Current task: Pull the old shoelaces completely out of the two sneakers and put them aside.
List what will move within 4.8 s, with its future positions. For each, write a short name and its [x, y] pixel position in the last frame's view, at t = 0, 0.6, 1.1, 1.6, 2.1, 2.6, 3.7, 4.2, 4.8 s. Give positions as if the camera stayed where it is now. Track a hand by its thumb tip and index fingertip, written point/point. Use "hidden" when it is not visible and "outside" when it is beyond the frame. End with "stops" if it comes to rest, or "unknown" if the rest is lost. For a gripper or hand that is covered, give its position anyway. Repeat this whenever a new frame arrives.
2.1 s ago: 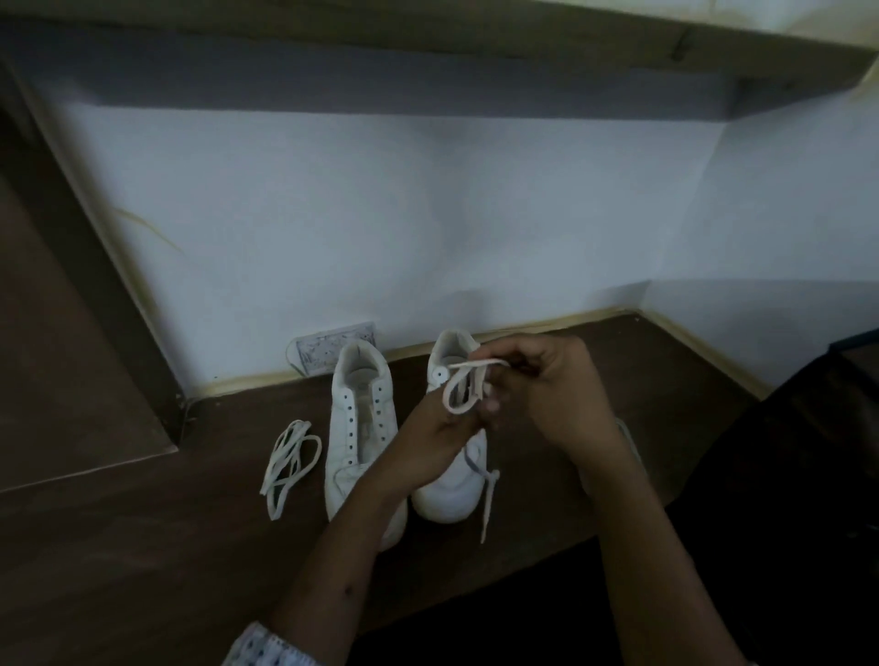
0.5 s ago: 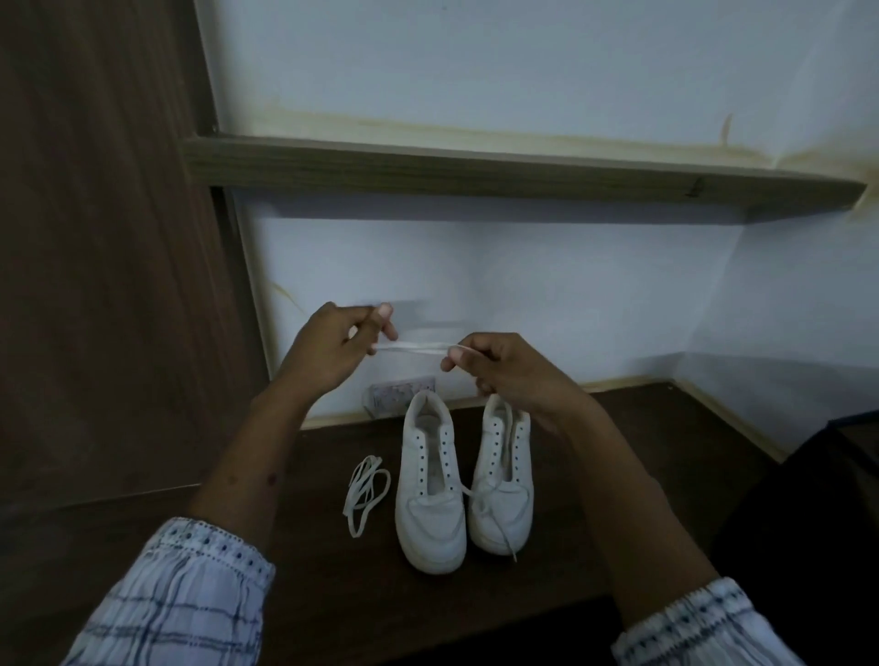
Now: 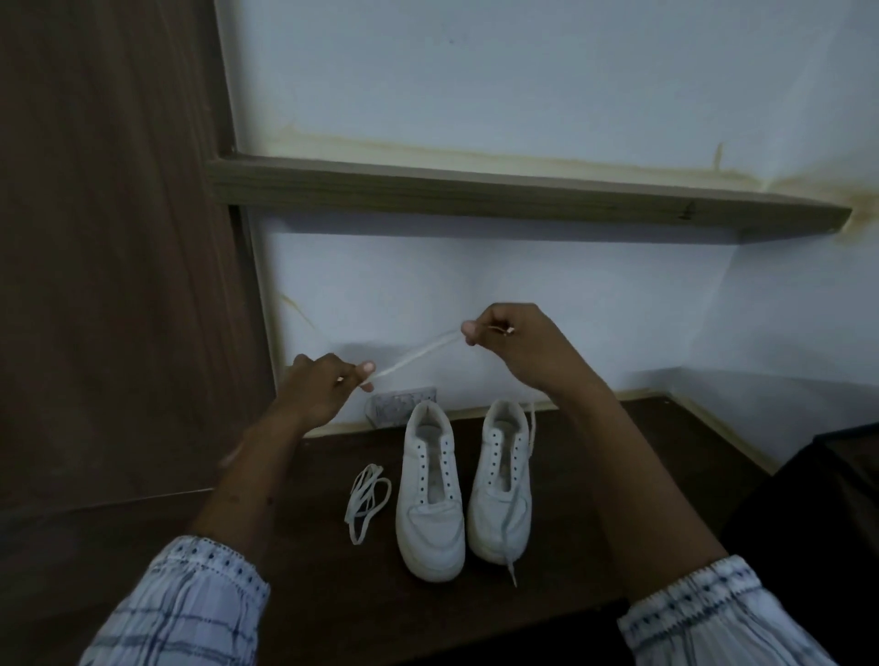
old white shoelace: [419, 353] [459, 332] [385, 413] [346, 417] [357, 474] [288, 573] outside outside hidden
old white shoelace: [365, 500] [365, 500] [365, 500] [365, 500] [359, 505] [291, 602] outside outside hidden
white sneaker: [431, 497] [431, 497] [431, 497] [431, 497] [431, 497] [431, 497] [431, 497] [431, 497] [431, 475]
left hand: [376, 360]/[374, 389] [425, 344]/[441, 377] [427, 359]/[435, 373] [299, 410]/[308, 415] [346, 469]/[346, 459] [307, 571]/[305, 562] outside [273, 656]/[280, 640] [474, 541]/[452, 486]
right hand: [460, 322]/[463, 340] [541, 263]/[526, 272] [397, 393]/[414, 356] [403, 418]/[391, 430] [379, 483]/[382, 478] [306, 570]/[306, 553] outside [302, 649]/[285, 641] [469, 547]/[482, 497]

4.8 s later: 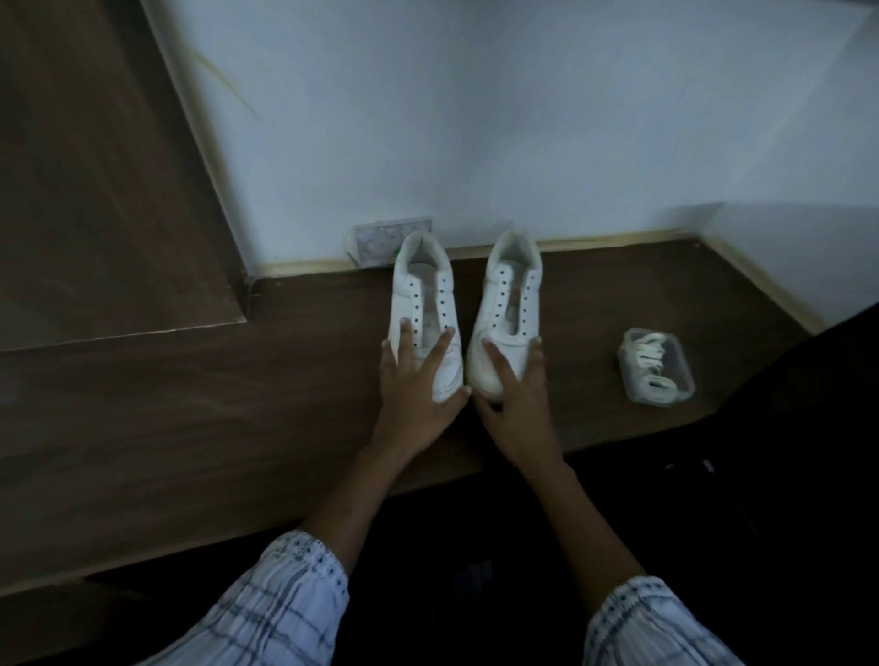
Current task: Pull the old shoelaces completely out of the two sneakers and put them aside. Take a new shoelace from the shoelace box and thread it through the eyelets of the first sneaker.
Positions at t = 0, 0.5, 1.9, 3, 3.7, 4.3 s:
white sneaker: [424, 316] [455, 315] [466, 333] stops
white sneaker: [505, 313] [521, 322] [524, 311] stops
new white shoelace: [659, 386] [659, 386] [592, 319] [523, 336] [578, 361] [577, 363]
left hand: [474, 385]/[450, 328] [512, 382]/[484, 329] [470, 319]/[486, 325] [475, 342]/[482, 317] [468, 346]/[470, 340] [462, 349]/[467, 345]
right hand: [468, 391]/[485, 340] [557, 377]/[561, 350] [624, 325]/[616, 304] [549, 329]/[548, 304] [499, 350]/[490, 341] [490, 344]/[491, 308]

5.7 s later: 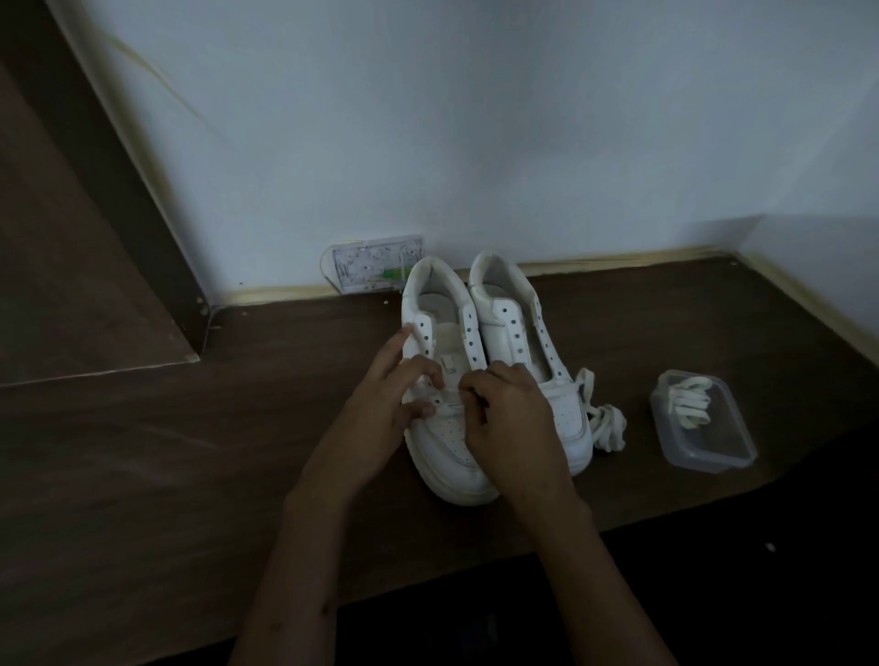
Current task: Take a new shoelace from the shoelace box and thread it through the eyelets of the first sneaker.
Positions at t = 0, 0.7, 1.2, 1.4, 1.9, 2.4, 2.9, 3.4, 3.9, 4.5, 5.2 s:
new white shoelace: [599, 419] [600, 419] [601, 419] [601, 423] [606, 422] [568, 402] [500, 395] [498, 395] [496, 397] [497, 392] [478, 396]
left hand: [431, 403]/[442, 386] [429, 406]/[445, 388] [439, 407]/[443, 358] [434, 411]/[434, 376] [446, 406]/[444, 401] [388, 368]/[366, 338] [321, 371]/[337, 356] [409, 383]/[417, 389] [440, 399]/[436, 403] [450, 390]/[424, 334] [351, 382]/[364, 382]
right hand: [476, 397]/[463, 399] [456, 395]/[448, 395] [446, 396]/[446, 392] [446, 397]/[444, 393] [456, 435]/[485, 412] [448, 456]/[478, 408] [437, 465]/[479, 411] [434, 464]/[478, 409] [434, 462]/[477, 412] stops

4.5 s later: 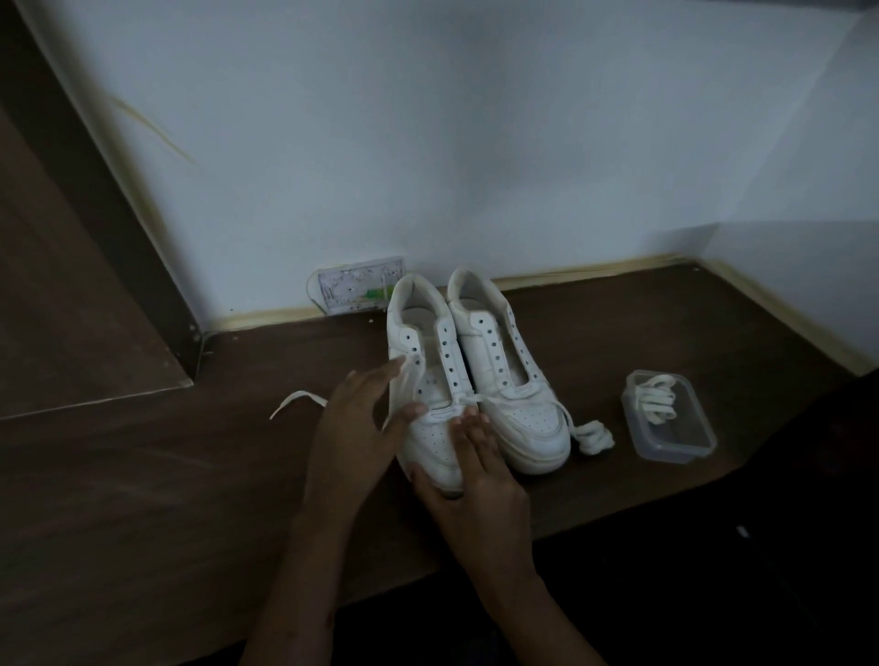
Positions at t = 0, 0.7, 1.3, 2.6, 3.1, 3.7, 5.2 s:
new white shoelace: [474, 398] [457, 404] [441, 404] [381, 175] [440, 467] [440, 416] outside
left hand: [429, 397]/[404, 348] [338, 396]/[350, 395] [387, 389]/[387, 396] outside [282, 160]/[288, 236] [427, 413]/[413, 419] unknown
right hand: [415, 466]/[453, 417] [416, 465]/[451, 418] [479, 420]/[470, 394] outside [631, 76]/[575, 162] [467, 392]/[471, 405] unknown

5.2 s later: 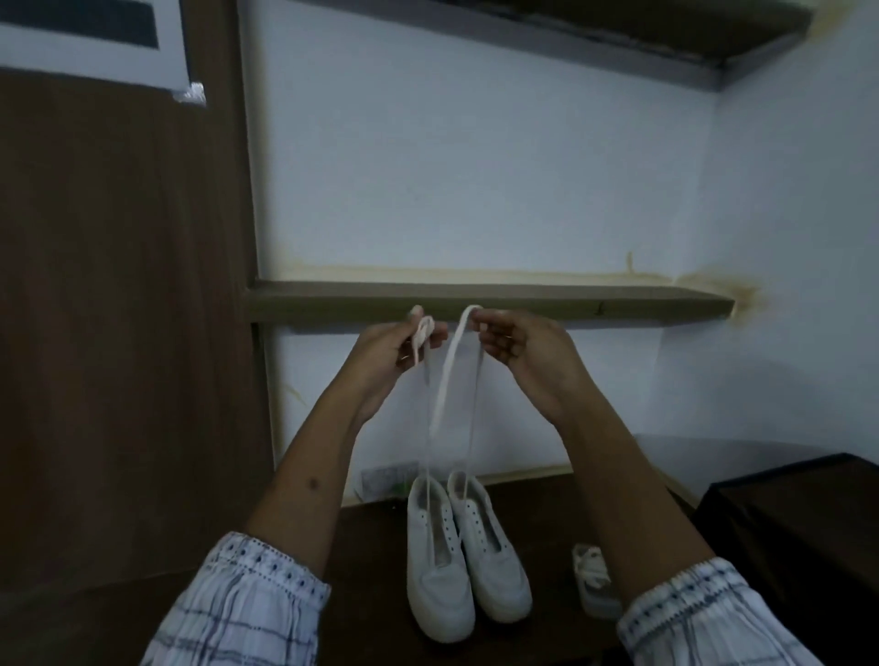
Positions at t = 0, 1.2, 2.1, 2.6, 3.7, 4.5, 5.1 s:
new white shoelace: [442, 391] [434, 343] [409, 460] [403, 613] [400, 609] [440, 327] [447, 326]
left hand: [420, 312]/[443, 331] [442, 181]/[423, 131] [421, 328]/[420, 305] [420, 543]/[421, 541] [399, 530]/[409, 524] [457, 161]/[440, 138] [469, 161]/[453, 138]
right hand: [497, 319]/[475, 316] [522, 183]/[521, 156] [493, 330]/[486, 319] [478, 516]/[468, 511] [478, 547]/[469, 539] [503, 179]/[500, 178] [525, 161]/[522, 160]

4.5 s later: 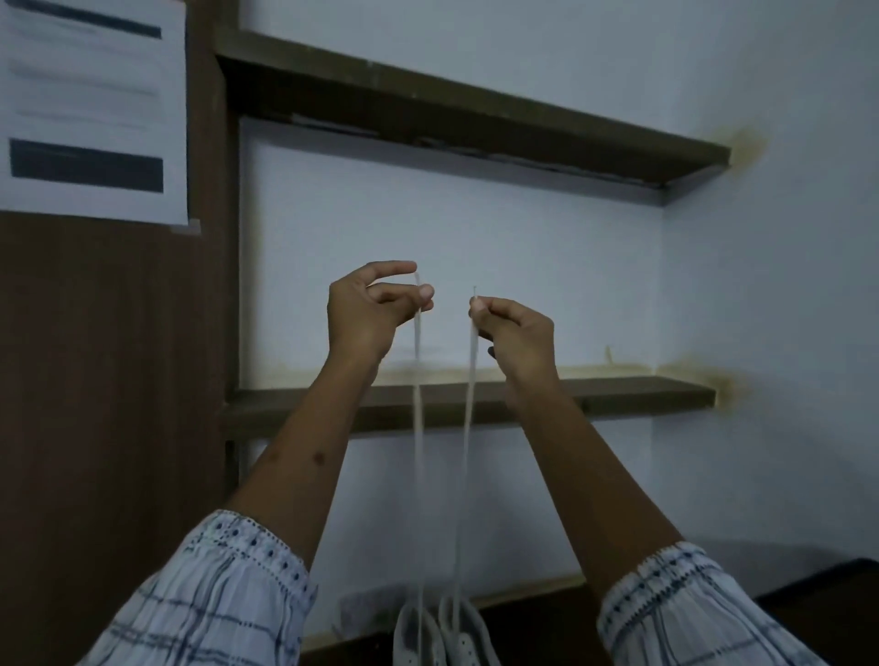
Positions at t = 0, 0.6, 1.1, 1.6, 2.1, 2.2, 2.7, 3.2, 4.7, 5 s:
white sneaker: [418, 640] [418, 640] [418, 640] [418, 640] [418, 640] [418, 640] [418, 640] outside [403, 659] [401, 656]
new white shoelace: [419, 446] [426, 446] [401, 616] outside outside outside outside outside outside outside
left hand: [431, 288]/[414, 267] [441, 288]/[426, 267] [414, 508]/[415, 500] outside outside outside outside outside outside outside
right hand: [475, 300]/[472, 298] [493, 285]/[491, 285] [487, 476]/[485, 475] outside outside outside outside outside outside outside

